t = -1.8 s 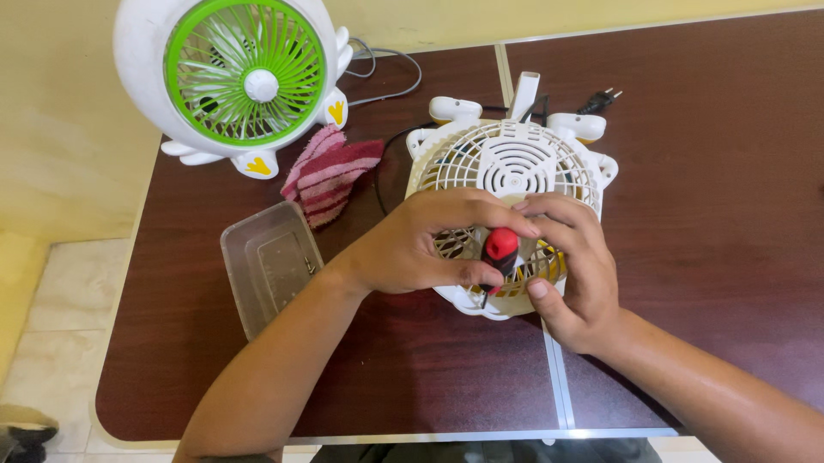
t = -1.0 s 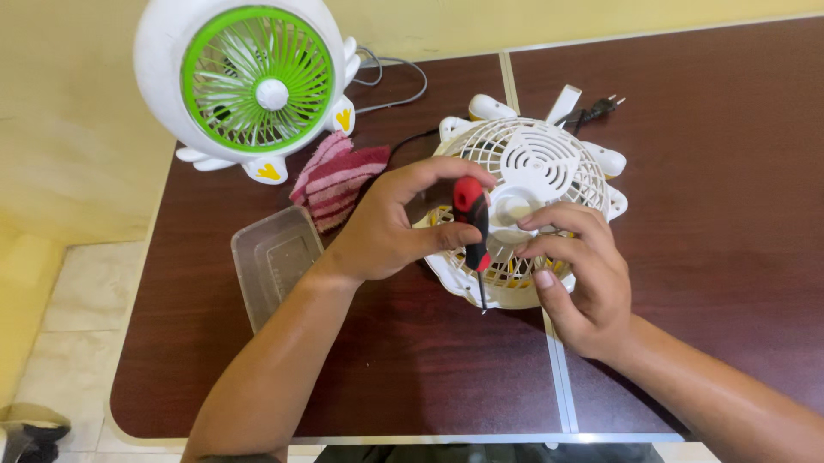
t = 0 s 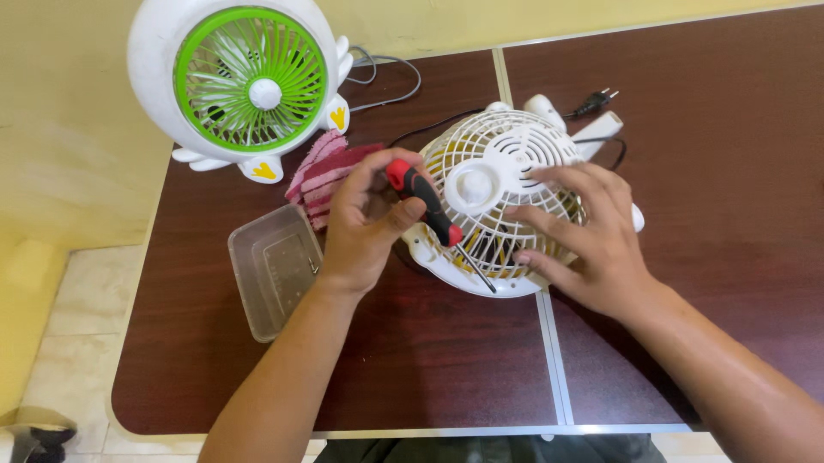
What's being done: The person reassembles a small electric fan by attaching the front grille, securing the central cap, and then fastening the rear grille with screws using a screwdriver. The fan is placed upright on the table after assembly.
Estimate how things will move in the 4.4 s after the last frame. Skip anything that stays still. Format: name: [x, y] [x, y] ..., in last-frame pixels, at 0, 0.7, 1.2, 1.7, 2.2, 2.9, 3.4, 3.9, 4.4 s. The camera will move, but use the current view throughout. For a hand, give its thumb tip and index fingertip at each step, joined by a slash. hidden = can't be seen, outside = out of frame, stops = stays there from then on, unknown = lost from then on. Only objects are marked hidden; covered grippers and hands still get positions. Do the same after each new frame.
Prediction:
red and black screwdriver: [435, 216] [456, 245] [458, 246] [458, 247] [461, 249] [470, 261] [475, 270] [500, 260] [497, 258]
white fan with yellow blades: [505, 199] [495, 204] [494, 204] stops
left hand: [422, 204]/[415, 160] [454, 256]/[452, 200] [459, 261]/[456, 207] [460, 260]/[457, 207] [466, 266]/[462, 213] [476, 282]/[478, 233] [476, 294]/[486, 248] [496, 287]/[524, 246] [495, 279]/[524, 223]
right hand: [517, 254]/[513, 216] [500, 271]/[489, 237] [510, 263]/[489, 236] [510, 263]/[489, 236] [508, 263]/[489, 235] [508, 265]/[492, 235] [507, 265]/[495, 236] [512, 266]/[516, 250] [514, 270]/[510, 251]

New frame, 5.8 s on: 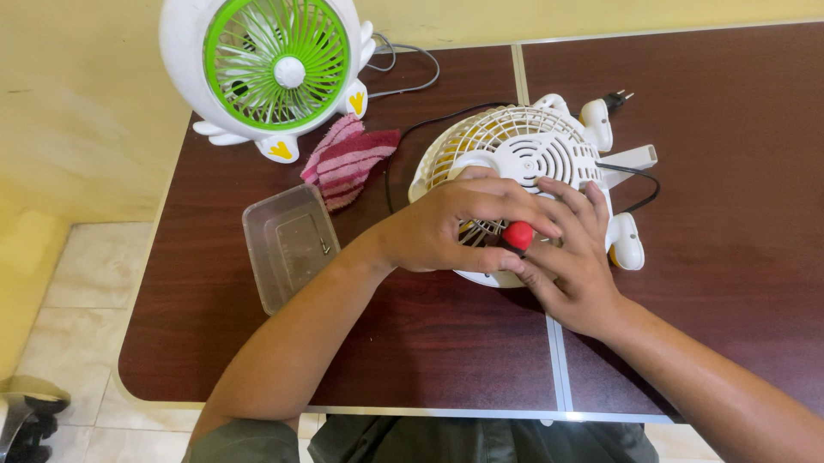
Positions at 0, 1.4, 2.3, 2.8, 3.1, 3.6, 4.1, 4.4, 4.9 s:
left hand: [511, 274]/[545, 243] [511, 277]/[542, 243] [514, 266]/[530, 234] [514, 276]/[543, 227] [510, 270]/[533, 233] [515, 269]/[536, 237] [509, 268]/[521, 235] [505, 271]/[529, 229] [508, 260]/[522, 241]

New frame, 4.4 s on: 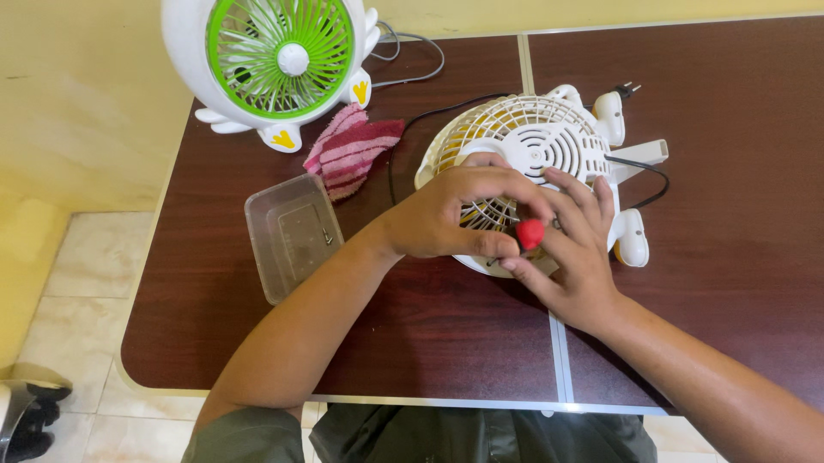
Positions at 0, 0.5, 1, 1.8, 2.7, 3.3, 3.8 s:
red and black screwdriver: [521, 240] [524, 239] [516, 238] [523, 241] [520, 241] [499, 215] [432, 198]
left hand: [511, 263]/[536, 221] [515, 251]/[529, 232] [509, 266]/[541, 240] [515, 274]/[544, 242] [513, 275]/[544, 235] [504, 204]/[524, 193] [447, 164]/[460, 155]
right hand: [506, 260]/[517, 230] [507, 259]/[514, 237] [511, 258]/[521, 247] [506, 260]/[514, 240] [508, 258]/[522, 245] [536, 239]/[515, 229] [546, 245]/[512, 235]

